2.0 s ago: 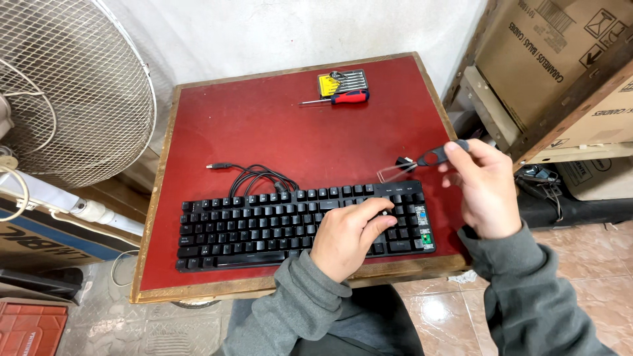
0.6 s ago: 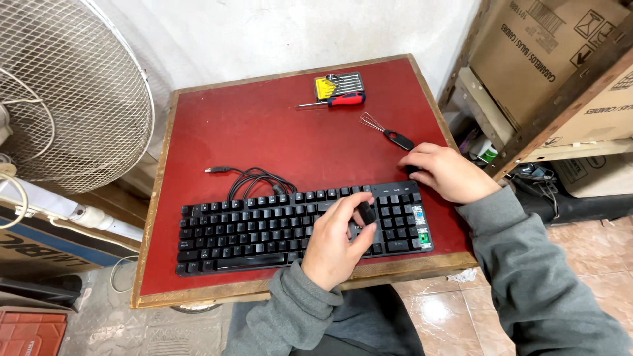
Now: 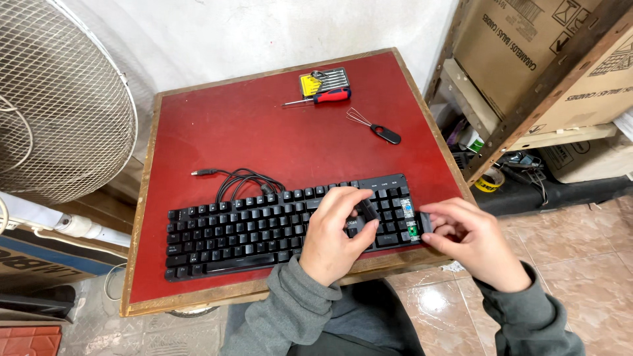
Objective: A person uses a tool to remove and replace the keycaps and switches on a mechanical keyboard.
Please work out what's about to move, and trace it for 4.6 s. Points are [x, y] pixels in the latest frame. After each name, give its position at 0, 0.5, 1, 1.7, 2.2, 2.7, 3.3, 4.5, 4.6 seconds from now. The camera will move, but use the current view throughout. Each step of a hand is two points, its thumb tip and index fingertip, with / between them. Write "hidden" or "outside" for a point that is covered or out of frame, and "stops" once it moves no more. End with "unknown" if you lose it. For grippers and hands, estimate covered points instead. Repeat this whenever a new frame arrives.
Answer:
long black keycap: [425, 222] [412, 230] [411, 229] [409, 226] stops
long black keycap: [368, 211] [370, 210] [376, 205] [420, 204] [407, 203] [395, 200] [397, 202] stops
left hand: [374, 221]/[371, 194] [376, 221]/[373, 192] [380, 220]/[378, 187] [411, 223]/[412, 194] [379, 209]/[369, 189] [379, 210]/[369, 189] [380, 211]/[371, 192] [368, 212]/[362, 193] [362, 212]/[356, 193]
right hand: [425, 238]/[419, 212] [415, 244]/[408, 219] [411, 243]/[406, 215] [409, 208]/[406, 192] [409, 201]/[409, 197] [408, 202]/[409, 197] [409, 204]/[412, 205] [416, 187]/[408, 202] [417, 186]/[409, 202]

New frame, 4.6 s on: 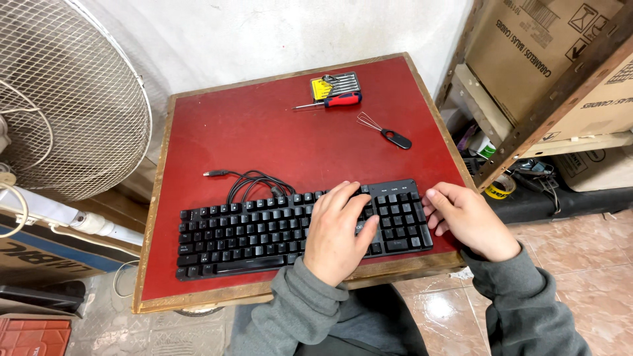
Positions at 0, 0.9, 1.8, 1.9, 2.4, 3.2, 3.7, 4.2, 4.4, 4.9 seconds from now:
wire keycap puller with black handle: [388, 134] [388, 134] [388, 134] [388, 134] [388, 134] [389, 134] [446, 127] [465, 197] [455, 209] [451, 220]
left hand: [374, 217]/[368, 198] [306, 226]/[301, 210] [384, 264]/[376, 237] [392, 258]/[389, 238] [393, 241]/[392, 226] [413, 236]/[415, 240] [401, 231]/[406, 228] [395, 236]/[405, 226] [398, 235]/[405, 224] [402, 238]/[405, 224]
right hand: [429, 191]/[421, 207] [463, 179]/[449, 200] [456, 198]/[452, 208] [454, 191]/[450, 201] [438, 179]/[436, 193] [397, 144]/[404, 136] [455, 131]/[456, 124] [478, 199]/[468, 193] [466, 213]/[456, 206] [467, 232]/[455, 221]

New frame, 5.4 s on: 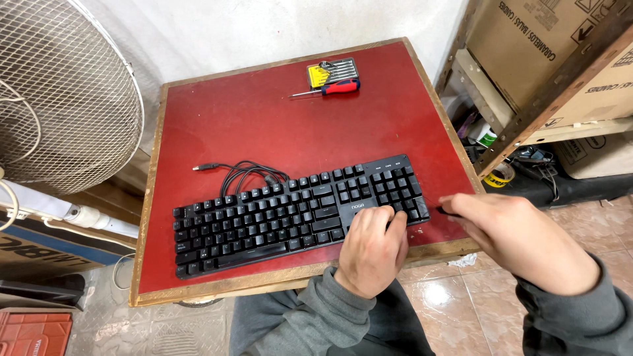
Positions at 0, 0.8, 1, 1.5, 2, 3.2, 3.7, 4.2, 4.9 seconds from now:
wire keycap puller with black handle: [442, 210] [449, 197] [450, 209] [462, 208] [450, 215] [462, 212] [436, 227] [476, 179] [447, 177]
long black keycap: [421, 207] [421, 207] [421, 207] [421, 203] [405, 212] [411, 221] [394, 212] [384, 192] [362, 148]
left hand: [399, 225]/[402, 216] [392, 220]/[402, 214] [387, 221]/[402, 218] [400, 221]/[403, 218] [423, 234]/[398, 201] [409, 232]/[414, 204] [393, 219]/[401, 197] [380, 202]/[384, 186] [360, 140]/[356, 140]
right hand: [458, 222]/[443, 207] [461, 195]/[458, 193] [461, 214]/[458, 207] [479, 211]/[477, 206] [464, 217]/[459, 211] [440, 214]/[464, 207] [426, 232]/[435, 226] [470, 181]/[482, 164] [434, 183]/[449, 177]

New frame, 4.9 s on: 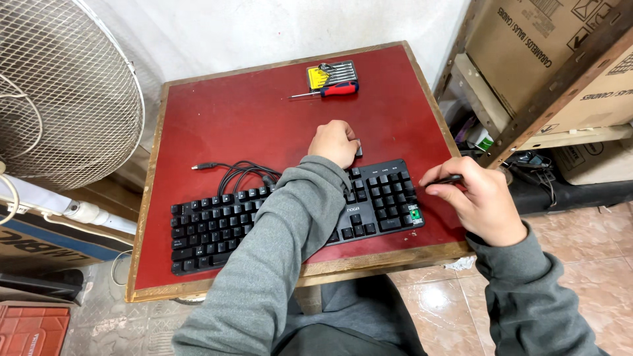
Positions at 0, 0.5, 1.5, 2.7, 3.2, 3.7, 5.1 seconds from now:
wire keycap puller with black handle: [440, 181] [430, 189] [435, 179] [454, 179] [460, 183] [482, 177] [510, 180]
long black keycap: [409, 191] [409, 191] [409, 191] [406, 194] [406, 199] [430, 189] [453, 188]
left hand: [357, 142]/[354, 142] [381, 156]/[368, 154] [413, 239]/[391, 175] [397, 203]/[393, 199] [398, 205]/[394, 205] [392, 200]/[396, 187] [395, 191]/[408, 193]
right hand: [428, 187]/[443, 181] [423, 196]/[428, 190] [428, 181]/[434, 180] [462, 181]/[467, 160] [410, 198]/[401, 192] [433, 181]/[424, 176] [458, 179]/[448, 174]

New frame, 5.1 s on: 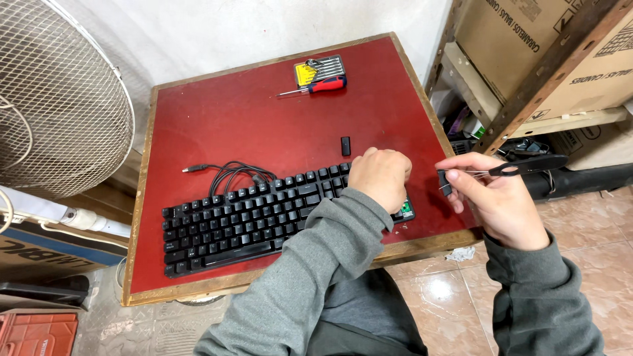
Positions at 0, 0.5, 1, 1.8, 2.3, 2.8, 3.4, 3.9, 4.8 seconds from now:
wire keycap puller with black handle: [500, 171] [501, 172] [500, 173] [502, 172] [469, 164] [448, 174] [432, 178] [428, 160] [423, 127]
long black keycap: [444, 182] [444, 184] [444, 185] [446, 184] [419, 179] [399, 178] [388, 173] [378, 165] hidden
left hand: [388, 187]/[401, 188] [394, 185]/[395, 183] [400, 184]/[399, 180] [391, 176]/[394, 170] [431, 200]/[422, 173] [401, 194]/[409, 163] [389, 185]/[390, 162] [373, 161]/[380, 151] [312, 135]/[311, 137]
right hand: [449, 173]/[438, 168] [449, 175]/[438, 170] [449, 175]/[439, 170] [449, 176]/[440, 170] [422, 169]/[428, 175] [410, 163]/[413, 181] [391, 168]/[395, 172] [400, 154]/[390, 163] [398, 135]/[383, 136]

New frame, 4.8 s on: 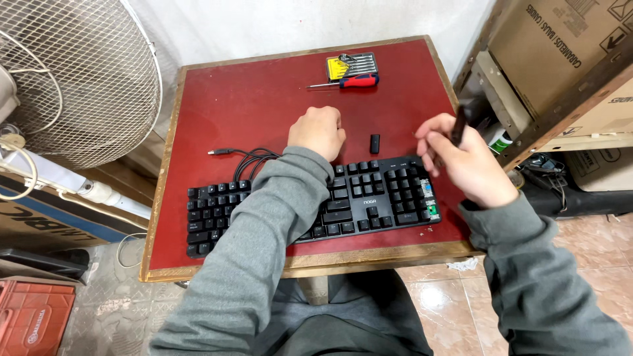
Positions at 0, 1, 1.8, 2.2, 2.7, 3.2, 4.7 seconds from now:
wire keycap puller with black handle: [457, 131] [397, 109] [397, 112] [393, 112] [384, 111] [382, 112] [419, 119]
blue and white key switch: hidden [377, 132] hidden hidden [367, 132] [368, 133] [394, 157]
left hand: [338, 129]/[336, 131] [374, 133]/[374, 135] [378, 135]/[373, 130] [374, 135]/[371, 130] [371, 137]/[374, 128] [370, 138]/[372, 128] [392, 160]/[395, 152]
right hand: [431, 136]/[415, 135] [381, 128]/[376, 123] [375, 125]/[376, 119] [373, 125]/[373, 119] [371, 122]/[368, 142] [372, 121]/[375, 144] [397, 140]/[397, 130]

